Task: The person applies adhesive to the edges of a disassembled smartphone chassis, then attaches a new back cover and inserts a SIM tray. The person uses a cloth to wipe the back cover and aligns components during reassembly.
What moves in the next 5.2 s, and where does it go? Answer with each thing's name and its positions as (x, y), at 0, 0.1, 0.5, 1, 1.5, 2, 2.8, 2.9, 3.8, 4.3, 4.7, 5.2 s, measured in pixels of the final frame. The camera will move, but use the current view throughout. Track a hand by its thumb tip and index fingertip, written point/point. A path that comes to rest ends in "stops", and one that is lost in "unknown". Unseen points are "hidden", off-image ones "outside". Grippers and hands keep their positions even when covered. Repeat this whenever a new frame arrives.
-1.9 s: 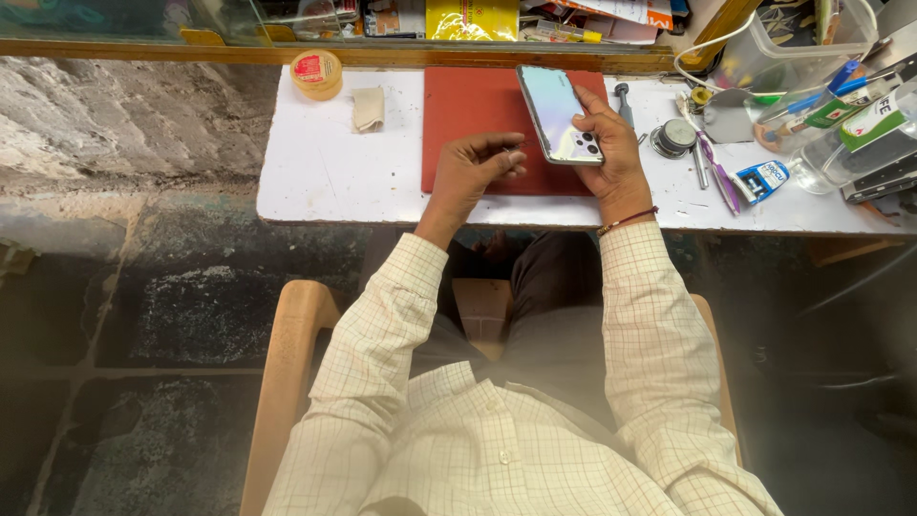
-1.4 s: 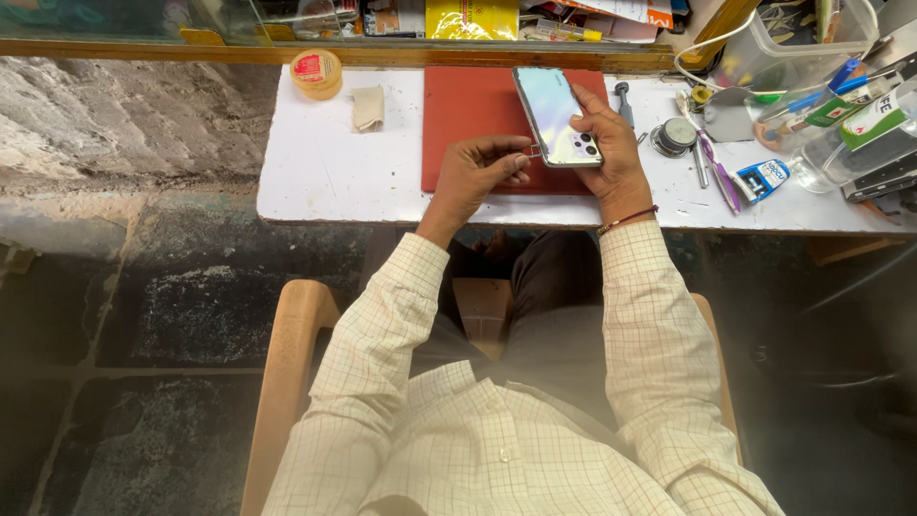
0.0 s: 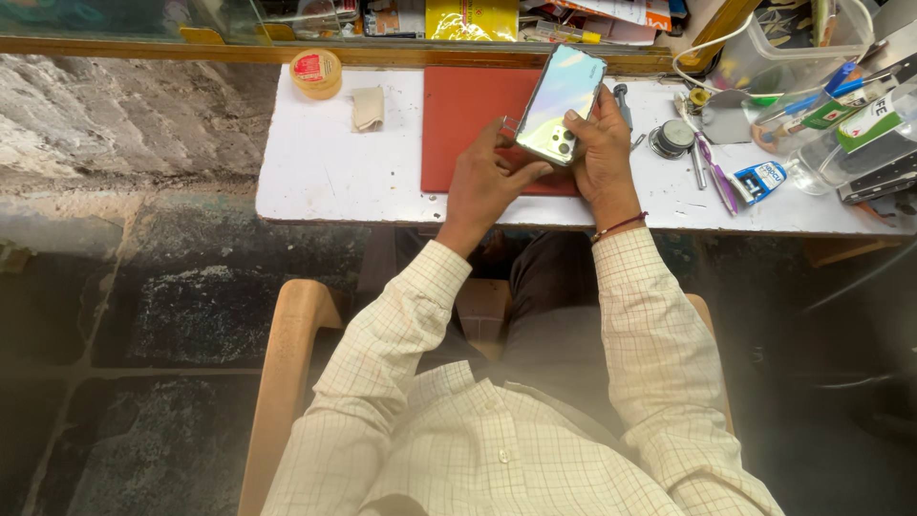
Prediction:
iridescent smartphone: (562, 103) (561, 102) (567, 96) (540, 111) (522, 138) stops
small beige cloth: (367, 107) (367, 107) (367, 107) (367, 107) (367, 107) (367, 107) (367, 107) (367, 107) (367, 107) (367, 107) (369, 102) (501, 138)
left hand: (547, 172)/(502, 119) (555, 174)/(501, 115) (566, 167)/(515, 115) (506, 168)/(482, 109) (468, 169)/(470, 113) (474, 161)/(467, 92) (485, 164)/(461, 113) (486, 164)/(462, 113) (459, 154)/(461, 107) (442, 152)/(442, 79) (390, 119)/(367, 105) (502, 144)/(504, 126)
right hand: (566, 116)/(582, 75) (564, 116)/(581, 74) (562, 113)/(582, 77) (581, 111)/(603, 88) (559, 147)/(572, 143) (491, 148)/(499, 133) (548, 138)/(550, 116) (555, 136)/(558, 116) (480, 200)/(498, 153) (442, 176)/(451, 125) (481, 140)/(481, 115) (523, 140)/(517, 121)

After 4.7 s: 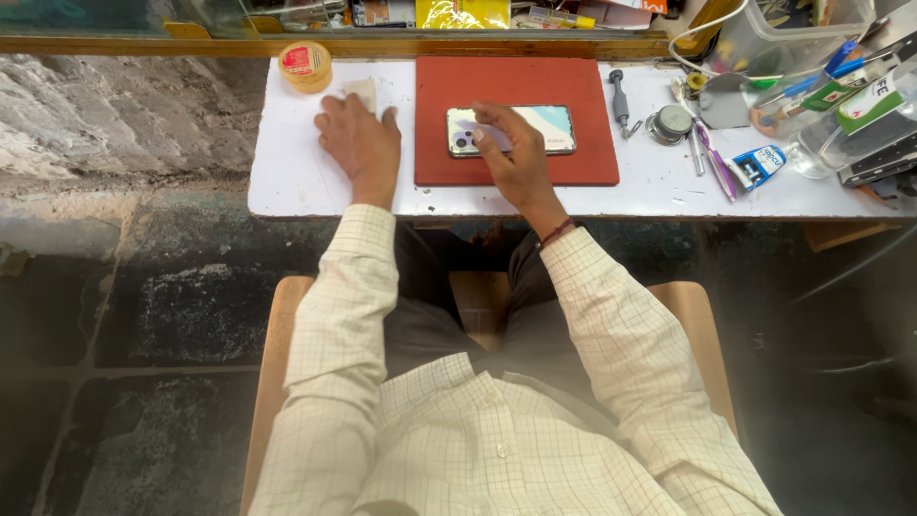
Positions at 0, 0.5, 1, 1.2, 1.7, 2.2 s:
small beige cloth: (360, 95) (495, 127) (454, 111) (482, 112) (554, 114) (505, 113)
left hand: (383, 112)/(358, 98) (496, 134)/(498, 116) (444, 158)/(436, 82) (442, 154)/(436, 83) (458, 157)/(437, 91) (455, 154)/(441, 101)
right hand: (475, 131)/(474, 105) (518, 129)/(511, 110) (443, 157)/(452, 112) (434, 183)/(445, 134) (514, 153)/(562, 108) (478, 157)/(510, 114)

